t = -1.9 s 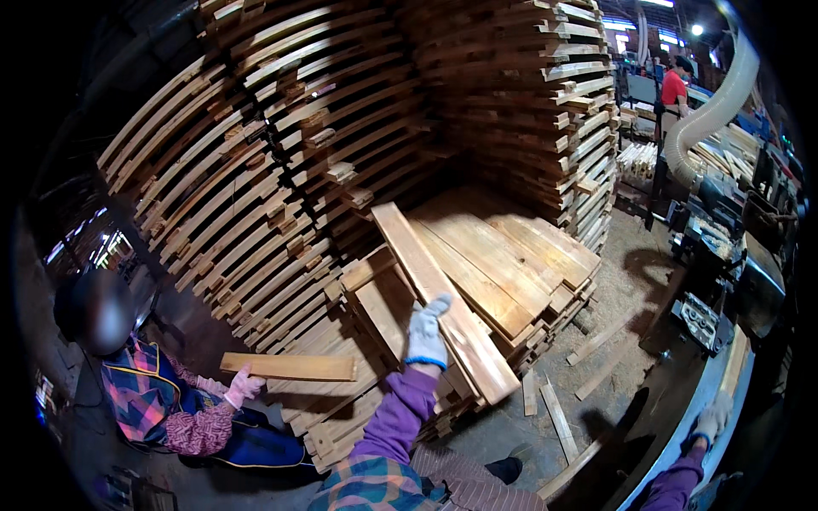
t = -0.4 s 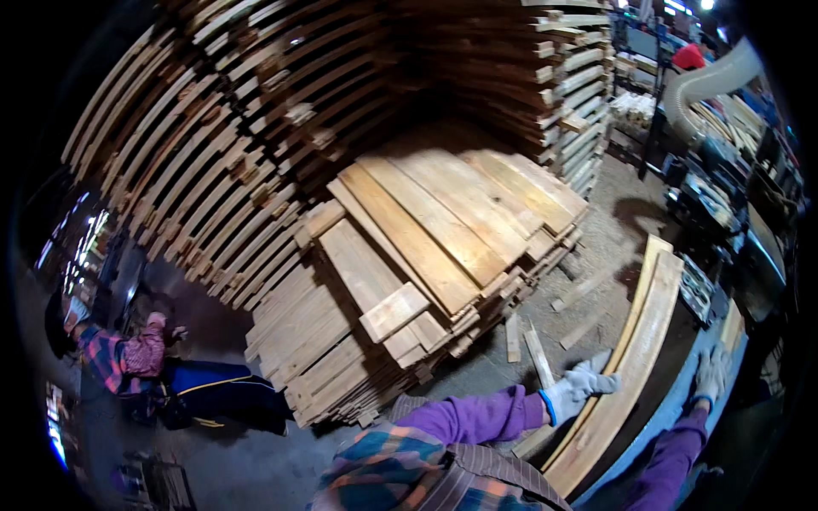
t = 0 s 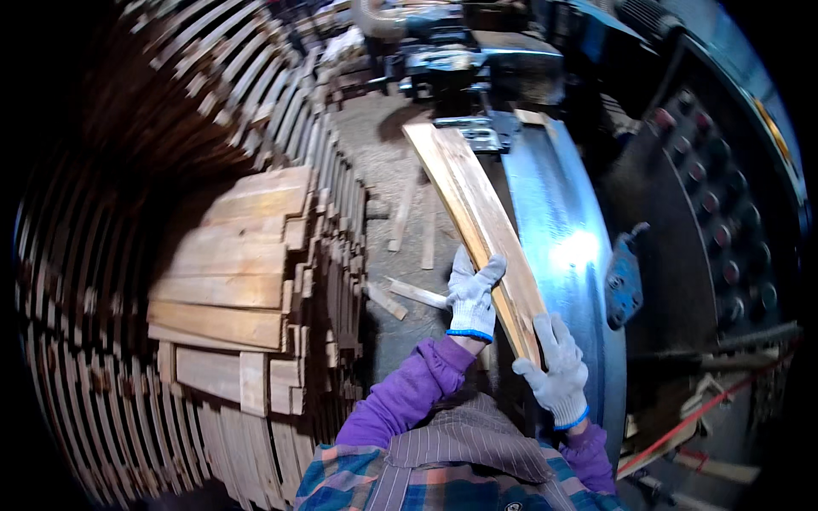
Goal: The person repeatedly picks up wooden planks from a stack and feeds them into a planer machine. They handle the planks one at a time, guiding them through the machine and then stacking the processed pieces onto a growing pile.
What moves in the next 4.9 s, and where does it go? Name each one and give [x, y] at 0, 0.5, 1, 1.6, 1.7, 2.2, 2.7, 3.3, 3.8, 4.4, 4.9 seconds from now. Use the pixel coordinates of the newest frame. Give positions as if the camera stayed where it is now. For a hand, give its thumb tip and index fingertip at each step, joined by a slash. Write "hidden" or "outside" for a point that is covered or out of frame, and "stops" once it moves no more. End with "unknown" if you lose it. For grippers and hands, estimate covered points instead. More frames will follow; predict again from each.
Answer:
wooden plank: [491, 230] [548, 176] [523, 141] hidden hidden hidden hidden hidden hidden hidden hidden
wooden plank: [472, 240] [487, 260] [509, 251] [542, 159] [539, 150] [525, 135] hidden hidden hidden hidden hidden
wooden plank: [215, 324] [215, 324] [215, 324] [215, 324] [195, 330] [246, 263] [558, 227] [517, 136] hidden hidden hidden
wooden plank: [207, 342] [207, 342] [207, 342] [200, 342] [210, 337] [258, 264] [456, 281] [468, 244] [547, 179] [523, 139] hidden
wooden plank: [217, 291] [217, 291] [217, 291] [217, 291] [217, 291] [217, 291] [217, 291] [217, 291] [217, 299] [346, 235] [554, 188]
wooden plank: [224, 259] [224, 259] [224, 259] [224, 259] [224, 259] [224, 259] [224, 259] [224, 259] [224, 259] [362, 250] [493, 259]
left hand: [499, 260]/[486, 240] [492, 290]/[484, 270] [532, 281]/[505, 258] [209, 321]/[219, 333] [210, 317]/[215, 330] [332, 306]/[347, 279] [480, 298]/[477, 289] [506, 287]/[497, 265] [210, 298]/[216, 299] [431, 315]/[427, 297] [518, 294]/[516, 297]
right hand: [515, 365]/[546, 318] [549, 232]/[554, 221] [528, 379]/[555, 331] [555, 258]/[565, 236] [547, 221]/[554, 202] [405, 369]/[398, 306] [565, 322]/[576, 300] [509, 375]/[527, 323] [561, 243]/[564, 225] [445, 367]/[456, 301] [563, 267]/[569, 252]

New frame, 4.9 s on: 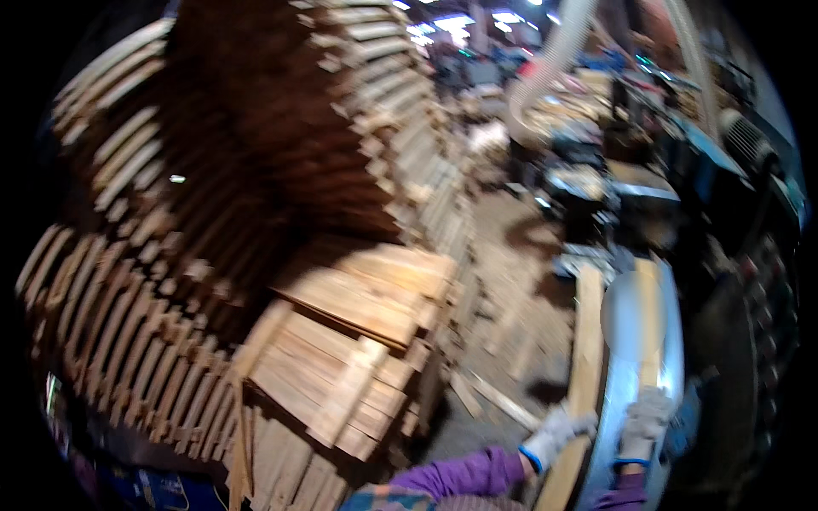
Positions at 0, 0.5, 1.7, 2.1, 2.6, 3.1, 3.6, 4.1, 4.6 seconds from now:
wooden plank: [649, 330] [649, 280] hidden hidden hidden hidden hidden hidden hidden
wooden plank: [584, 383] [556, 341] [659, 280] hidden hidden hidden hidden hidden hidden
wooden plank: [345, 307] [345, 307] [471, 304] [643, 432] [670, 318] [665, 285] hidden hidden hidden
wooden plank: hidden hidden [470, 303] [579, 364] [584, 337] [632, 384] [664, 330] [668, 285] hidden
left hand: [593, 417]/[590, 419] [581, 396]/[582, 384] [499, 386]/[512, 358] [592, 404]/[593, 391] [577, 390]/[574, 384] [584, 371]/[590, 341] [415, 293]/[419, 302] [490, 384]/[486, 362] [513, 423]/[513, 400]
right hand: [637, 401]/[646, 389] [561, 458]/[590, 419] [513, 435]/[543, 384] [585, 493]/[620, 473] [664, 359]/[669, 346] [600, 492]/[628, 466] [650, 392]/[664, 373] [647, 302]/[649, 288] [581, 350]/[577, 330]

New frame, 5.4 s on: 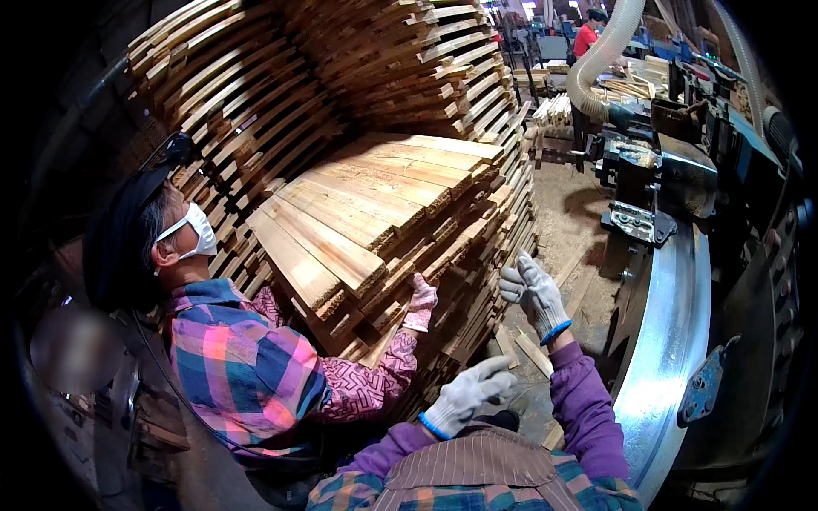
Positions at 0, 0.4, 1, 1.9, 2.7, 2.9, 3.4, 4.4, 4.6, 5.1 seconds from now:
wooden plank: [291, 259] [291, 259] [304, 285] [636, 299] [678, 264] [699, 242] [673, 206] hidden hidden hidden
wooden plank: [325, 243] [325, 243] [325, 243] [614, 293] [609, 256] [630, 254] [659, 307] [630, 182] hidden hidden
wooden plank: hidden hidden hidden [315, 250] [315, 250] [315, 250] [315, 250] [327, 262] [353, 177] [668, 327]
wooden plank: hidden hidden hidden hidden hidden hidden hidden [318, 262] [343, 182] [628, 296]
left hand: [503, 379]/[509, 363] [379, 338]/[367, 292] [286, 276]/[284, 282] [607, 321]/[615, 318] [607, 311]/[606, 308] [625, 308]/[623, 304] [656, 353]/[644, 337] [298, 269]/[303, 250] [385, 225]/[398, 202] [637, 310]/[634, 308]
right hand: [523, 259]/[518, 261] [479, 243]/[481, 247] [468, 244]/[468, 242] [584, 424]/[627, 400] [664, 319]/[669, 311] [687, 257]/[692, 251] [611, 424]/[643, 409] [505, 247]/[502, 217] [462, 313]/[476, 242] [618, 425]/[645, 410]

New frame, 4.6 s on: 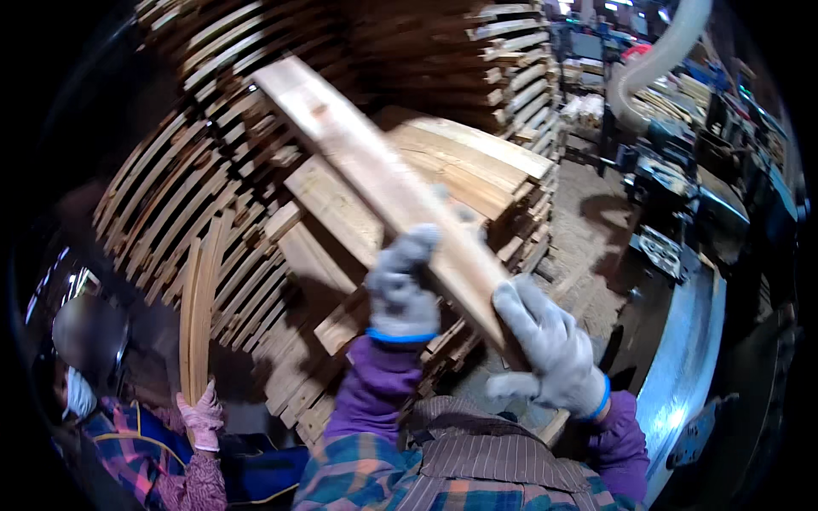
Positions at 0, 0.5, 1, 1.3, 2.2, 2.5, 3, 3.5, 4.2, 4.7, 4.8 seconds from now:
wooden plank: [390, 192] [679, 385] [705, 301] [699, 277] hidden hidden hidden hidden hidden hidden hidden
wooden plank: [381, 207] [652, 352] [641, 320] [660, 358] [701, 285] [701, 285] hidden hidden hidden hidden hidden
wooden plank: hidden [442, 177] [442, 177] [442, 177] [437, 150] [673, 271] [684, 351] [700, 286] hidden hidden hidden
wooden plank: hidden hidden hidden hidden [446, 160] [659, 266] [632, 361] [646, 320] [694, 314] [719, 280] [719, 280]
wooden plank: hidden hidden [439, 199] [439, 199] [439, 199] [439, 199] [439, 199] [439, 199] [441, 191] [606, 193] [681, 267]
wooden plank: hidden hidden [458, 204] [458, 204] [458, 204] [458, 204] [458, 204] [458, 204] [451, 203] [599, 196] [665, 264]
left hand: [420, 252]/[439, 224] [654, 364]/[651, 358] [647, 337]/[642, 330] [673, 363]/[659, 344] [495, 147]/[469, 110] [677, 273]/[676, 256] [636, 371]/[639, 374] [632, 318]/[650, 335] [420, 245]/[402, 196] [604, 205]/[590, 177] [659, 289]/[659, 262]
right hand: [499, 372]/[527, 293] [612, 466]/[638, 455] [673, 337]/[681, 325] [602, 471]/[636, 448] [637, 284]/[646, 255] [622, 402]/[647, 361] [652, 430]/[666, 420] [632, 402]/[640, 380] [673, 379]/[695, 361] [604, 340]/[615, 287] [619, 388]/[652, 346]

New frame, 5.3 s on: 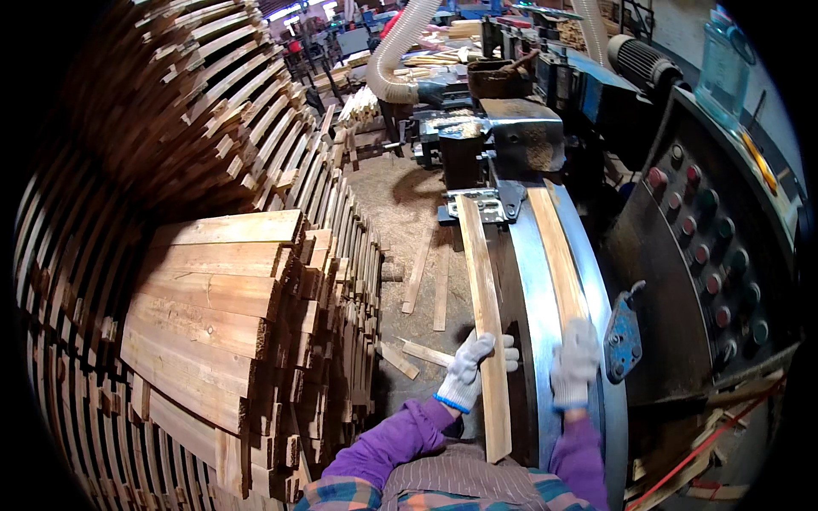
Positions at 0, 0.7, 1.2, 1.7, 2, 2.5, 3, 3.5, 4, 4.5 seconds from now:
wooden plank: [561, 266] [525, 205] hidden hidden hidden hidden hidden hidden hidden hidden
wooden plank: [487, 322] [567, 328] [561, 239] [552, 220] [548, 233] [548, 233] [548, 233] hidden hidden hidden
wooden plank: [179, 390] [179, 390] [185, 379] [214, 342] [463, 263] [518, 329] [517, 289] [546, 230] [540, 199] hidden
wooden plank: [187, 358] [187, 358] [187, 358] [212, 356] [451, 273] [502, 333] [502, 296] [509, 323] [542, 316] [546, 228]
left hand: [487, 340]/[500, 333] [496, 397]/[492, 348] [177, 382]/[178, 366] [231, 378]/[238, 318] [488, 328]/[500, 314] [527, 373]/[514, 348] [541, 344]/[534, 324] [525, 354]/[512, 326] [562, 358]/[551, 348] [358, 364]/[317, 320]
right hand: [556, 351]/[573, 323] [565, 420]/[589, 396] [566, 301]/[565, 293] [540, 270]/[546, 253] [505, 409]/[530, 355] [559, 322]/[565, 311] [524, 389]/[549, 347] [547, 279]/[553, 274] [541, 422]/[564, 380] [560, 288]/[561, 272]

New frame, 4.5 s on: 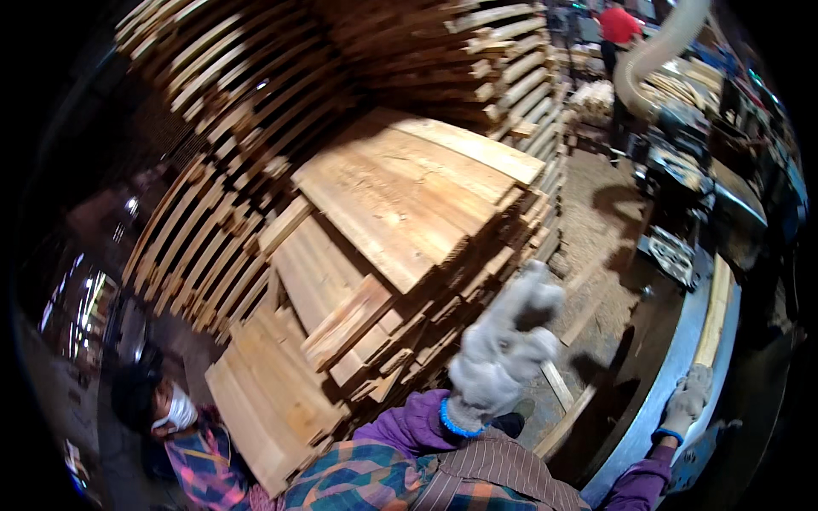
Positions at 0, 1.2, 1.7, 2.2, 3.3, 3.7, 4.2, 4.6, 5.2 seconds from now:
wooden plank: [358, 230] [659, 317] [714, 333] [716, 281] hidden hidden hidden hidden hidden
wooden plank: [383, 208] [628, 319] [633, 347] [635, 302] [729, 302] hidden hidden hidden hidden
wooden plank: hidden [384, 209] [384, 209] [384, 209] [386, 196] [544, 194] [658, 418] [723, 312] [717, 291]
wooden plank: hidden [395, 195] [395, 195] [395, 195] [395, 195] [500, 221] [631, 360] [623, 342] [651, 423]
left hand: [547, 335]/[531, 273] [635, 357]/[641, 349] [631, 396]/[629, 377] [650, 367]/[630, 340] [362, 196]/[374, 181] [562, 260]/[559, 249] [637, 384]/[634, 366] [634, 371]/[628, 347] [648, 331]/[644, 293]
right hand: [686, 382]/[696, 368] [613, 456]/[650, 426] [688, 389]/[701, 375] [594, 442]/[636, 406] [711, 323]/[716, 313] [575, 388]/[609, 327] [599, 489]/[630, 481] [701, 344]/[708, 336] [590, 501]/[622, 482]

